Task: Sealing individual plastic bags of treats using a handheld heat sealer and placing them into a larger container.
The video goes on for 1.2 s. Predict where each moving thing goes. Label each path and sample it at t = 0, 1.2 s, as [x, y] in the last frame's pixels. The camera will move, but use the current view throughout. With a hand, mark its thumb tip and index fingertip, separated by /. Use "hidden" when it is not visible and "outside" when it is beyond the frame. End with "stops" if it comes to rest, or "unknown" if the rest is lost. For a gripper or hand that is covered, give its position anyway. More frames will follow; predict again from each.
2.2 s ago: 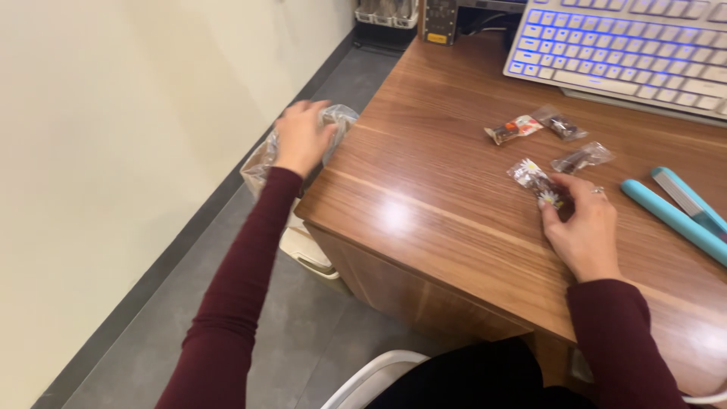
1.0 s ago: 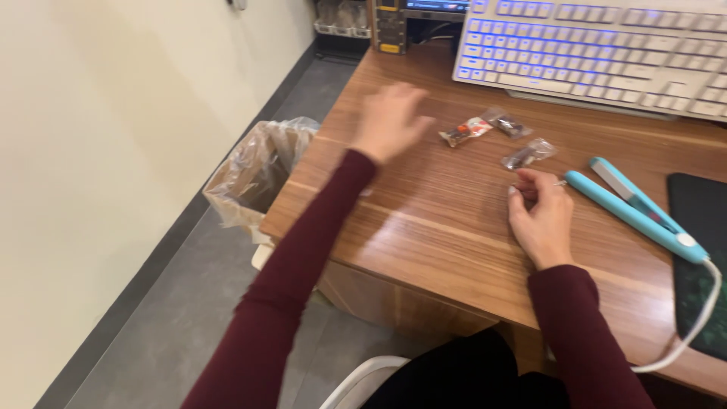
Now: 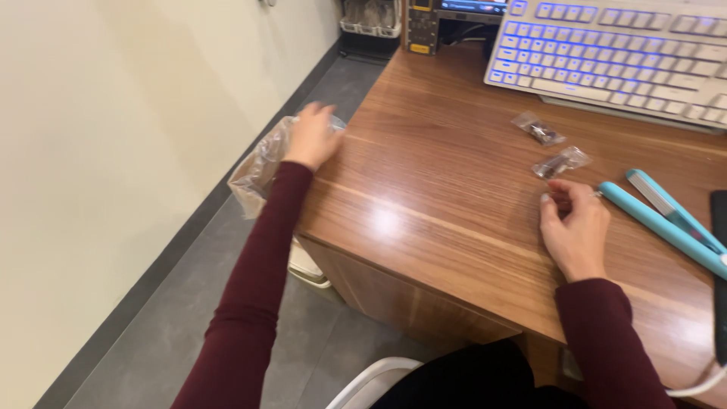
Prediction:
left hand: [342, 132]/[333, 107] [339, 121]/[317, 87]

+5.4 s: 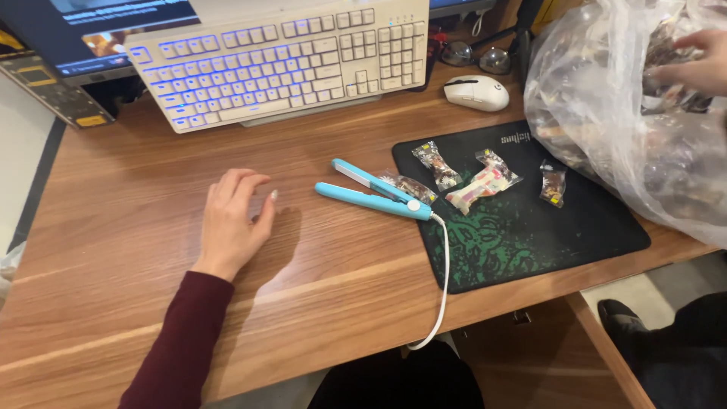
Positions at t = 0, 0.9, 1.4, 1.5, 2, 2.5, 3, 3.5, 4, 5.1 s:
handful of treat packets: [663, 75] [681, 63] [596, 77] [562, 83] [466, 158] [500, 194] stops
handful of colorful treat packets: hidden hidden hidden hidden hidden hidden hidden [677, 69] hidden [453, 170]
left hand: [268, 196]/[266, 182] [266, 201]/[266, 186] [275, 200]/[272, 188] [274, 199]/[271, 188] [278, 202]/[276, 188] [278, 201]/[280, 187] [273, 203]/[273, 187] [279, 200]/[280, 186] stops
right hand: [652, 70]/[673, 45] [662, 59]/[669, 60] unknown

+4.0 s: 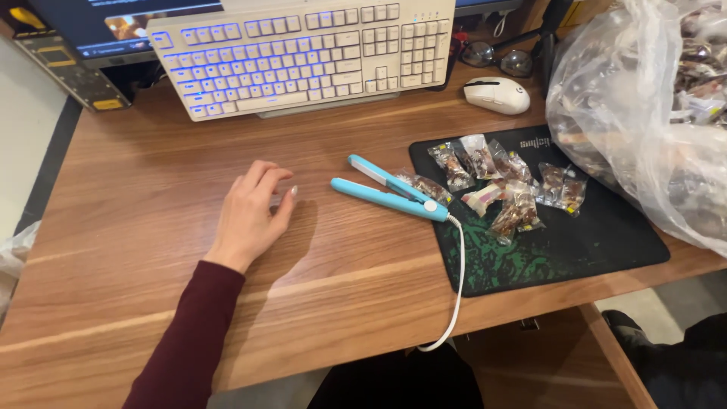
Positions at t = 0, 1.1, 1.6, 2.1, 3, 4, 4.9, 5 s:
handful of clear treat packets: hidden hidden [692, 108] hidden hidden [519, 161] stops
daisy-print packet with yellow mark: hidden hidden hidden hidden hidden [409, 158] [302, 255] [304, 258]
left hand: [290, 192]/[291, 179] [293, 193]/[294, 179] [294, 193]/[295, 179] [297, 195]/[297, 184] [326, 178]/[328, 162] [393, 178]/[400, 159] [289, 246]/[299, 235] [289, 248]/[302, 239]
right hand: [660, 118]/[665, 78] [677, 119]/[685, 101] [664, 89]/[692, 79] unknown

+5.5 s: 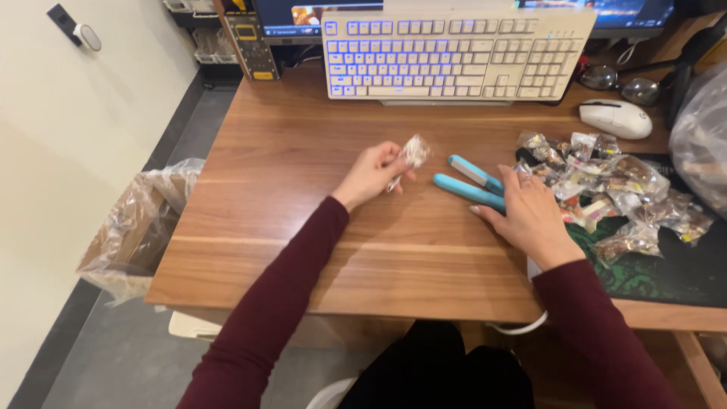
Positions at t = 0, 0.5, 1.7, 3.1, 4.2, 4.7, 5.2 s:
turquoise handheld heat sealer: [486, 191] [483, 178] [460, 186] [468, 183] stops
daisy-print packet with yellow mark: [407, 160] [411, 164] [417, 187] [429, 197] stops
left hand: [411, 161]/[411, 158] [413, 161]/[410, 166] [424, 162]/[422, 174] [433, 158]/[427, 177] [437, 162]/[430, 179] stops
right hand: [480, 211]/[503, 169] [483, 169]/[482, 195] [454, 178]/[456, 199] [470, 162]/[479, 193] [479, 165]/[485, 189] stops

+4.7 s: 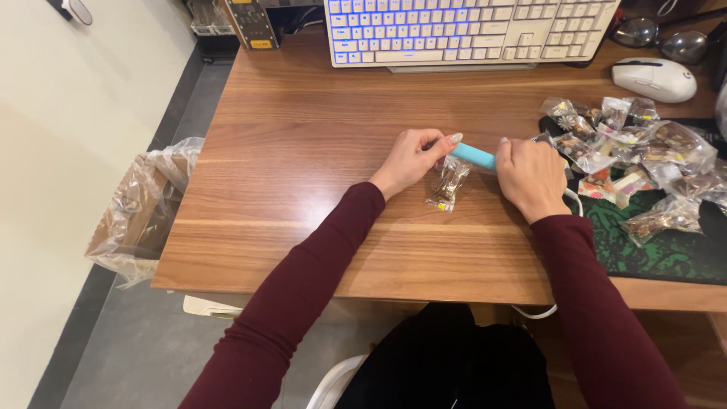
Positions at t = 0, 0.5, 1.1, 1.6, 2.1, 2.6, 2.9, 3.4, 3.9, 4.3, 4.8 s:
turquoise handheld heat sealer: [492, 161] [493, 161] [480, 157] [490, 160] [490, 160] [501, 150] [508, 146] [511, 146] [501, 149] [495, 152] [495, 152]
daisy-print packet with yellow mark: [450, 183] [450, 182] [434, 175] [443, 180] [443, 179] [452, 163] [459, 154] [458, 153] [451, 162] [445, 169] [445, 170]
left hand: [458, 138]/[449, 158] [457, 141]/[450, 157] [441, 134]/[438, 150] [447, 140]/[443, 153] [448, 139]/[443, 155] [459, 145]/[449, 155] [466, 158]/[459, 162] [461, 156]/[455, 163] [467, 142]/[460, 148] [461, 131]/[453, 149] [463, 133]/[455, 149]
right hand: [504, 142]/[508, 167] [505, 139]/[510, 164] [487, 133]/[500, 166] [496, 135]/[504, 164] [499, 135]/[507, 165] [513, 129]/[515, 162] [524, 124]/[522, 159] [529, 124]/[527, 160] [518, 125]/[522, 159] [511, 128]/[518, 161] [511, 129]/[517, 163]

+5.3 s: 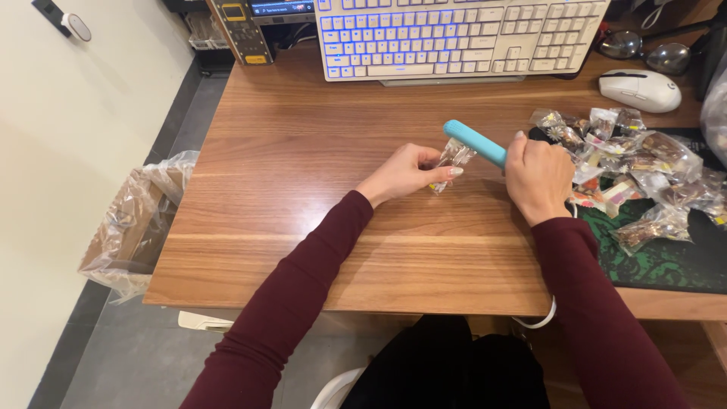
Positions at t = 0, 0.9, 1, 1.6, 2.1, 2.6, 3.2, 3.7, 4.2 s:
turquoise handheld heat sealer: [499, 156] [521, 146] [524, 141] [503, 149] [485, 143] [480, 131] [498, 143] [485, 146] [468, 166]
daisy-print packet with yellow mark: [451, 165] [420, 149] [336, 140] hidden hidden hidden hidden hidden hidden
whitish packet with brown treat: hidden hidden hidden hidden [586, 160] [539, 151] [445, 175] [431, 164] [425, 161]
left hand: [458, 175]/[452, 179] [415, 162]/[424, 154] [333, 161]/[339, 144] [212, 176]/[207, 150] [580, 165]/[580, 160] [532, 178]/[532, 136] [454, 174]/[450, 173] [435, 150]/[441, 151] [440, 159]/[417, 125]
right hand: [518, 135]/[520, 166] [548, 126]/[516, 156] [537, 133]/[517, 153] [518, 128]/[487, 164] [546, 106]/[496, 145] [544, 111]/[488, 148] [461, 160]/[466, 157] [483, 131]/[467, 160] [461, 151]/[465, 186]

